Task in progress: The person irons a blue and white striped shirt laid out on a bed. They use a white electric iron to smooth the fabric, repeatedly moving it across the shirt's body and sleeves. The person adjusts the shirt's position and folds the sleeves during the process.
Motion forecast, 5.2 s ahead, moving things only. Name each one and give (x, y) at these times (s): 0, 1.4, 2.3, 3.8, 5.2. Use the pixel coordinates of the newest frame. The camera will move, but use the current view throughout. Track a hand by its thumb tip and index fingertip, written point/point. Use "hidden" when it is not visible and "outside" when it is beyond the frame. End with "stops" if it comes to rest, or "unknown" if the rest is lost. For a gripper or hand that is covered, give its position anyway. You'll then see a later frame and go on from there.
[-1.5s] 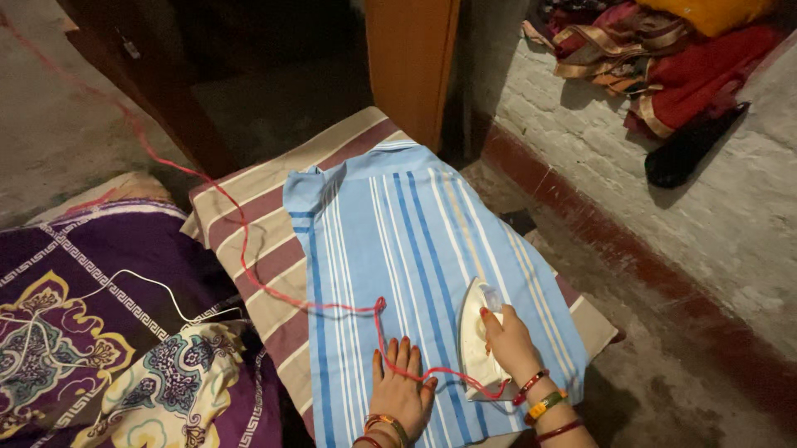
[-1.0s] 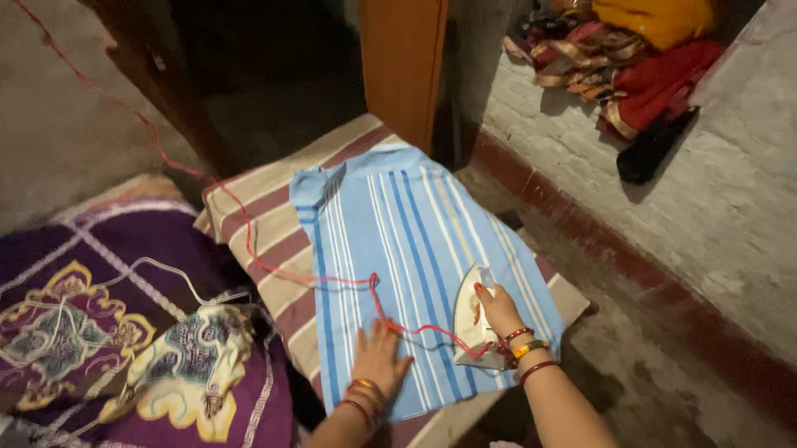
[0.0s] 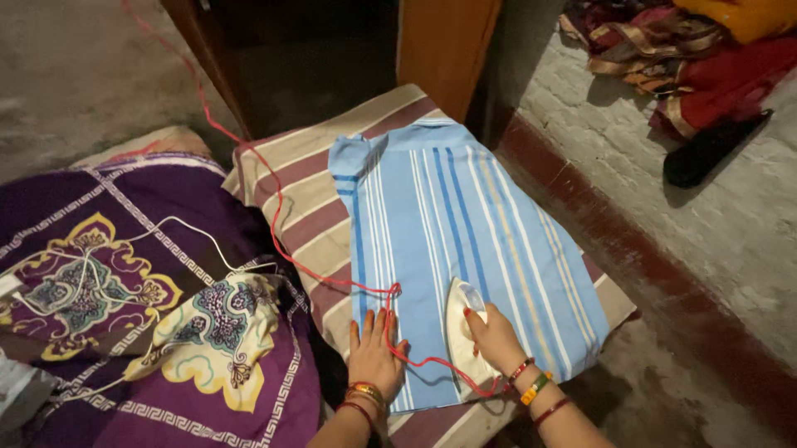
white electric iron with red cord: (471, 339) (428, 334) (391, 291) (458, 318) (455, 336)
left hand: (405, 344)/(390, 314) (391, 343)/(375, 316) (371, 349)/(365, 317) (379, 347)/(374, 322) (382, 349)/(376, 322)
right hand: (467, 309)/(472, 317) (421, 309)/(429, 314) (381, 264)/(391, 268) (455, 286)/(464, 290) (451, 307)/(458, 312)

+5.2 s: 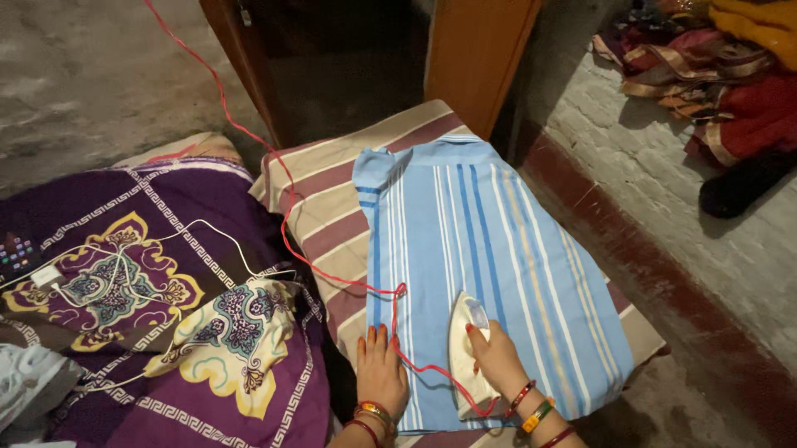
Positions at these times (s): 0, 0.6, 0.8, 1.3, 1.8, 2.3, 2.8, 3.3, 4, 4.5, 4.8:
white electric iron with red cord: (473, 353) (443, 337) (419, 313) (456, 316) (481, 332) (511, 313) (531, 302) (559, 326) (580, 327) (577, 340) (576, 336)
right hand: (470, 323)/(477, 329) (436, 311)/(446, 311) (411, 289)/(422, 293) (454, 288)/(462, 292) (479, 303)/(487, 306) (514, 282)/(528, 286) (537, 272)/(547, 280) (567, 297)/(576, 307) (593, 296)/(598, 308) (592, 306)/(598, 319) (592, 303)/(605, 315)

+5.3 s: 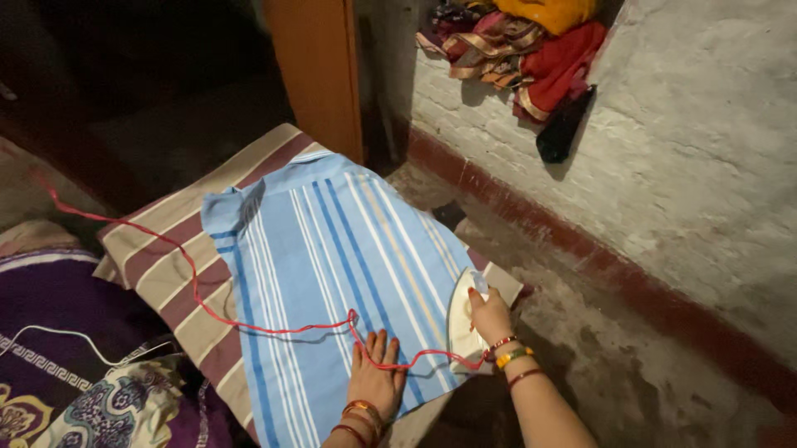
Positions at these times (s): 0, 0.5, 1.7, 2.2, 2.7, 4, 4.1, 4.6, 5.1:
white electric iron with red cord: (470, 321) (440, 333) (423, 288) (433, 264) (456, 280) (429, 323) (423, 312) (413, 343) (379, 356)
left hand: (402, 367)/(392, 340) (384, 341)/(367, 315) (382, 337)/(367, 312) (380, 336)/(366, 314) (378, 336)/(363, 311) (381, 339)/(365, 313) (378, 339)/(364, 314) (371, 340)/(356, 316) (307, 390)/(288, 362)
right hand: (470, 290)/(481, 293) (433, 307)/(439, 305) (414, 259)/(424, 263) (427, 239)/(439, 243) (456, 253)/(463, 263) (423, 298)/(428, 299) (415, 286)/(422, 286) (404, 318)/(410, 319) (367, 334)/(377, 336)

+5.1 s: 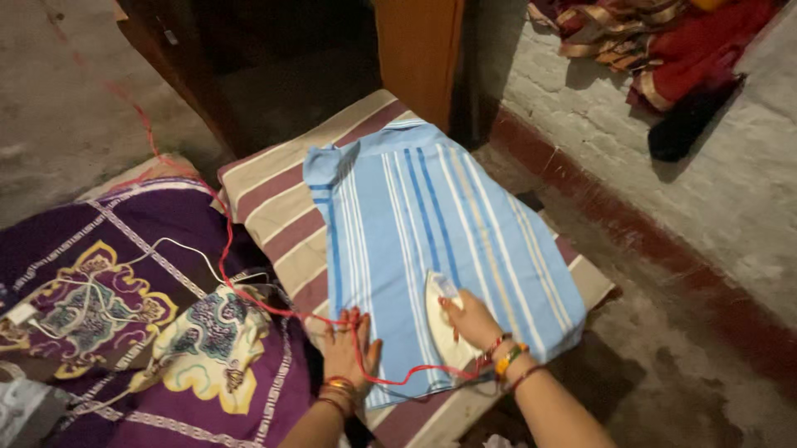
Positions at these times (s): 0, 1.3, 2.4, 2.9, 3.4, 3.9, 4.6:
white electric iron with red cord: (450, 326) (348, 253) (378, 291) (378, 339) (371, 357) (377, 345) (428, 321)
left hand: (378, 342)/(363, 314) (361, 340)/(339, 319) (354, 338)/(332, 319) (342, 337)/(332, 317) (343, 350)/(344, 312) (338, 346)/(344, 313) (385, 335)/(367, 308)
right hand: (442, 302)/(449, 307) (337, 224)/(349, 232) (368, 262)/(379, 268) (370, 315)/(382, 321) (359, 330)/(374, 335) (367, 316)/(382, 317) (420, 291)/(433, 294)

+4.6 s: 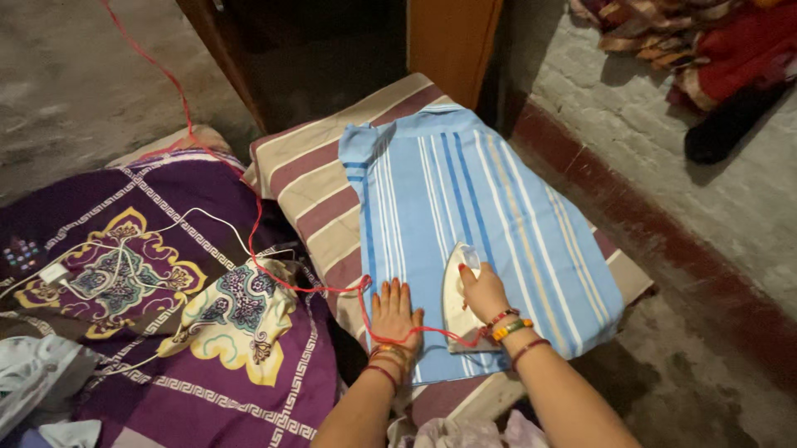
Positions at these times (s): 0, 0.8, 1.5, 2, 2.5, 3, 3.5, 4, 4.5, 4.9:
white electric iron with red cord: (466, 299) (461, 278) (445, 234) (434, 228) (421, 202) (454, 271) (421, 224) (324, 166) (329, 186) (327, 185)
left hand: (420, 311)/(402, 283) (418, 293)/(400, 268) (421, 291)/(402, 265) (422, 297)/(402, 274) (418, 301)/(398, 278) (416, 293)/(400, 271) (413, 300)/(394, 277) (408, 286)/(394, 274) stops
right hand: (460, 268)/(471, 273) (457, 249)/(464, 258) (439, 207)/(448, 216) (427, 202)/(436, 208) (412, 173)/(423, 181) (448, 241)/(456, 249) (417, 220)/(417, 208) (323, 202)/(322, 187) (327, 214)/(334, 214) (326, 215)/(334, 210)

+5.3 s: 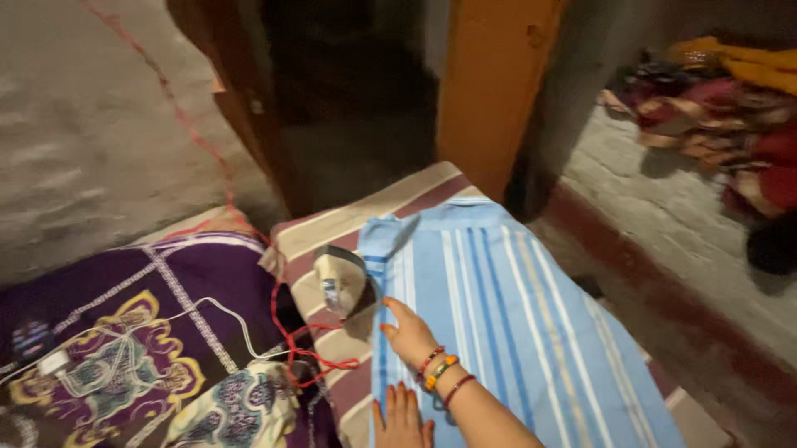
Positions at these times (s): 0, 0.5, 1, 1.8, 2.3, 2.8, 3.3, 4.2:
blue and white striped shirt: (504, 333) (504, 333) (495, 359) (480, 418) (482, 410) (480, 402) (487, 393) (488, 382)
left hand: (431, 418)/(407, 388) (395, 410)/(377, 384) (379, 387)/(373, 387) outside (345, 444)/(331, 437) (344, 395)/(331, 392) (436, 387)/(422, 366) (443, 357)/(443, 338)
right hand: (388, 325)/(390, 300) (626, 369)/(647, 362) (617, 368)/(627, 364) outside outside (609, 425)/(626, 426) (618, 353)/(618, 336) (525, 374)/(542, 345)

